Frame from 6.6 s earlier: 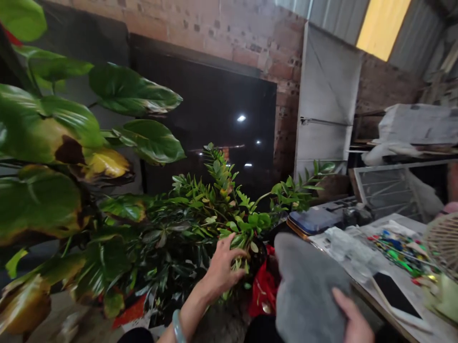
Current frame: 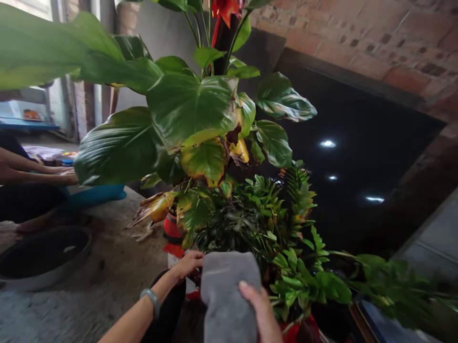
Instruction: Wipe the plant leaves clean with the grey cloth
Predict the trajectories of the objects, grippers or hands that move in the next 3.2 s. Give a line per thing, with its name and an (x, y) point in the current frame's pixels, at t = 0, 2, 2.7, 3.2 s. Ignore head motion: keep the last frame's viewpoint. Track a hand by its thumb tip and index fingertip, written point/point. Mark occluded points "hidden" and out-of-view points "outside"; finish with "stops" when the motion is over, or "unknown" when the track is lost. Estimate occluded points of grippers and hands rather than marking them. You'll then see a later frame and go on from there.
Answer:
grey cloth: (229, 297) outside (348, 339) (380, 324)
left hand: (212, 262)/(206, 265) (228, 270)/(215, 283) (265, 299)/(269, 300) (245, 303)/(244, 307)
right hand: (247, 281)/(244, 280) outside outside (392, 342)/(390, 333)

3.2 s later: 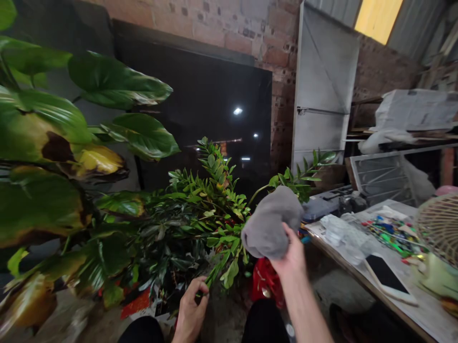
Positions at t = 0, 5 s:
grey cloth: (272, 223) (196, 236)
right hand: (279, 228)/(277, 223) (192, 226)/(205, 221)

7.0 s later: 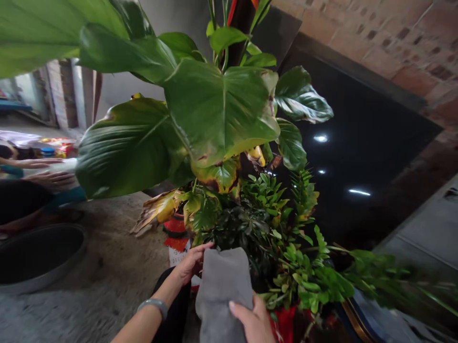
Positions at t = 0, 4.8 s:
left hand: (208, 258)/(216, 245) (217, 264)/(213, 267)
right hand: (236, 300)/(241, 290) (235, 283)/(236, 284)

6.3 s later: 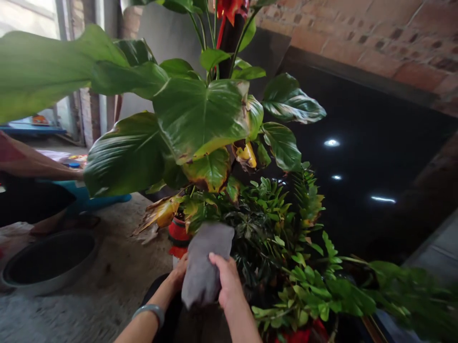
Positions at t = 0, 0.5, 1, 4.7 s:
grey cloth: (206, 264) (216, 260) (260, 270) outside
left hand: (203, 256)/(205, 254) (211, 253)/(212, 256) (224, 258)/(224, 254) (274, 326)/(272, 327)
right hand: (212, 254)/(216, 252) (220, 260)/(223, 255) (274, 272)/(265, 270) outside

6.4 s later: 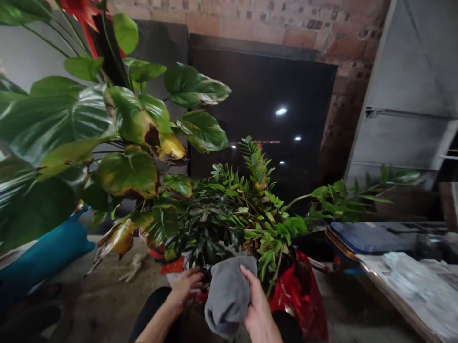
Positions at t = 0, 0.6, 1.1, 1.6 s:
grey cloth: (230, 294) (233, 253) (215, 268) (223, 278)
right hand: (240, 262)/(237, 265) (244, 234)/(244, 232) (223, 245)/(221, 248) (230, 251)/(229, 252)

